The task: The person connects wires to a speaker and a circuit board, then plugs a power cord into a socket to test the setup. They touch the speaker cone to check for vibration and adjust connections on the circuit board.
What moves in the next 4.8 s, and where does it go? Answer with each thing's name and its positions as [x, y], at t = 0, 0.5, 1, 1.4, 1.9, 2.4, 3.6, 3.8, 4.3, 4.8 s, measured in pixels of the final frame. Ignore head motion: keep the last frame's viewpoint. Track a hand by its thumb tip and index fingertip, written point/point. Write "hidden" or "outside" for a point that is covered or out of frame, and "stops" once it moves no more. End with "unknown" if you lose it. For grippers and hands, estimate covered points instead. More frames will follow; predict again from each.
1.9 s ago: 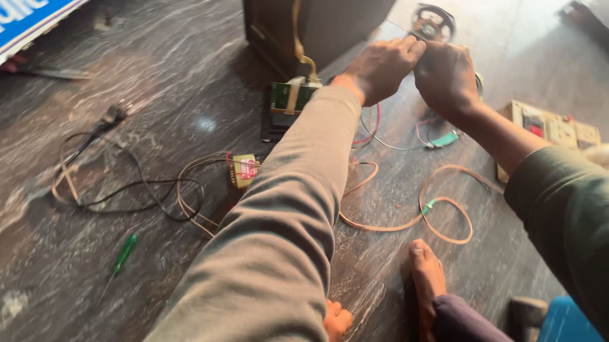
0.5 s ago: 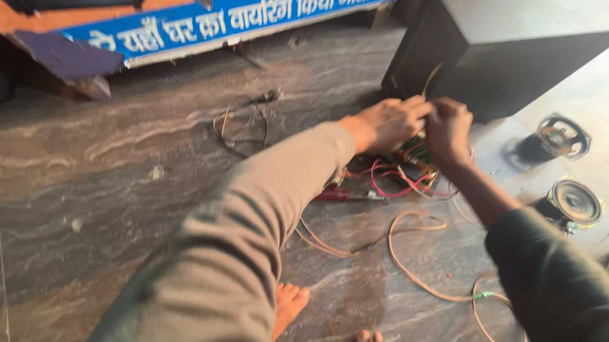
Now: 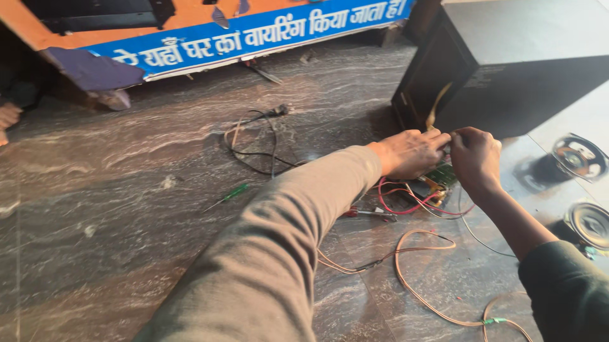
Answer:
left hand: [428, 163]/[437, 156] [438, 170]/[457, 160] [430, 182]/[445, 173] [417, 167]/[466, 168] [425, 177]/[450, 187] [383, 139]/[423, 156] [394, 130]/[438, 137] [399, 131]/[441, 140] [407, 139]/[409, 137] [400, 140]/[398, 140]
right hand: [456, 133]/[453, 131] [472, 153]/[468, 152] [468, 168]/[464, 169] [463, 173]/[464, 142] [444, 177]/[452, 169] [493, 193]/[496, 157] [487, 177]/[484, 140] [485, 176]/[483, 141] [482, 179]/[487, 151] [483, 163]/[489, 159]

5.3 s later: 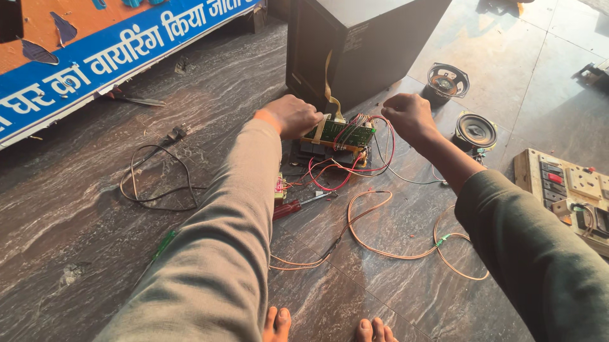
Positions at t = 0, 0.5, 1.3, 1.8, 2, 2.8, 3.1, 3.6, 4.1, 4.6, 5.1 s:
left hand: [311, 121]/[309, 122] [306, 114]/[303, 115] [329, 84]/[320, 88] [368, 61]/[375, 91] [372, 76]/[379, 106] [418, 140]/[417, 151] [428, 156]/[431, 163] [418, 141]/[420, 149] [405, 143]/[403, 145] [413, 141]/[409, 147] [404, 129]/[402, 139]
right hand: [385, 110]/[386, 105] [385, 109]/[390, 99] [375, 96]/[373, 92] [435, 83]/[411, 100] [465, 96]/[430, 120] [465, 137]/[456, 153] [473, 135]/[461, 153] [434, 121]/[438, 115] [477, 100]/[421, 115] [465, 97]/[416, 114] [435, 106]/[416, 124]

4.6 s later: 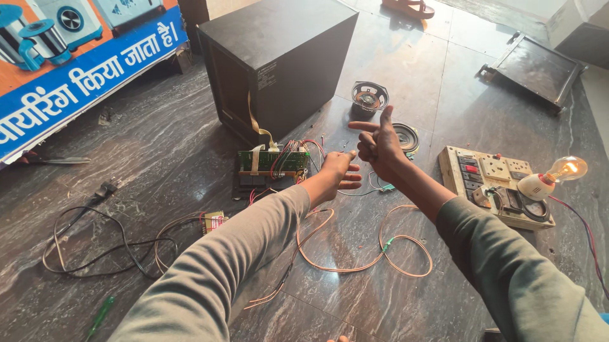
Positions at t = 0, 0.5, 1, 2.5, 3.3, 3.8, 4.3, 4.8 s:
left hand: [354, 153]/[352, 159] [343, 144]/[345, 152] [334, 137]/[339, 149] [328, 146]/[333, 155] [322, 123]/[327, 134] [329, 127]/[336, 137] [323, 125]/[331, 137] [333, 119]/[342, 131]
right hand: [387, 108]/[350, 129] [365, 120]/[353, 137] [379, 122]/[363, 137] [365, 124]/[352, 139] [365, 112]/[351, 128] [372, 119]/[358, 134] [366, 118]/[353, 134] [361, 119]/[347, 135]

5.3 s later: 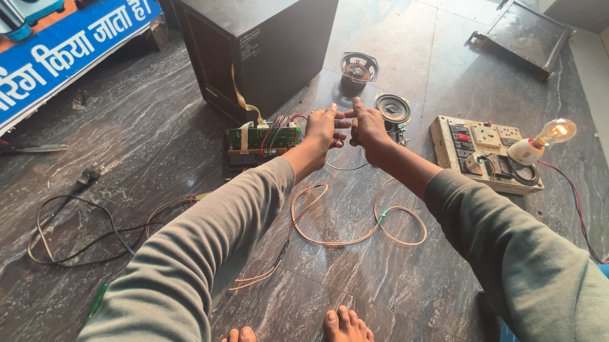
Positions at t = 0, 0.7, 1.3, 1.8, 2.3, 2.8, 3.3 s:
black smartphone: hidden hidden hidden hidden outside outside [171, 334]
left hand: [333, 105]/[343, 117] [314, 111]/[324, 122] [309, 123]/[315, 139] [287, 134]/[289, 150] [274, 125]/[272, 147] [281, 126]/[280, 149] [294, 128]/[292, 151]
right hand: [356, 98]/[343, 115] [342, 102]/[333, 120] [336, 109]/[327, 128] [294, 135]/[295, 150] [233, 194]/[252, 207] [199, 264]/[200, 292] [187, 304]/[189, 315]

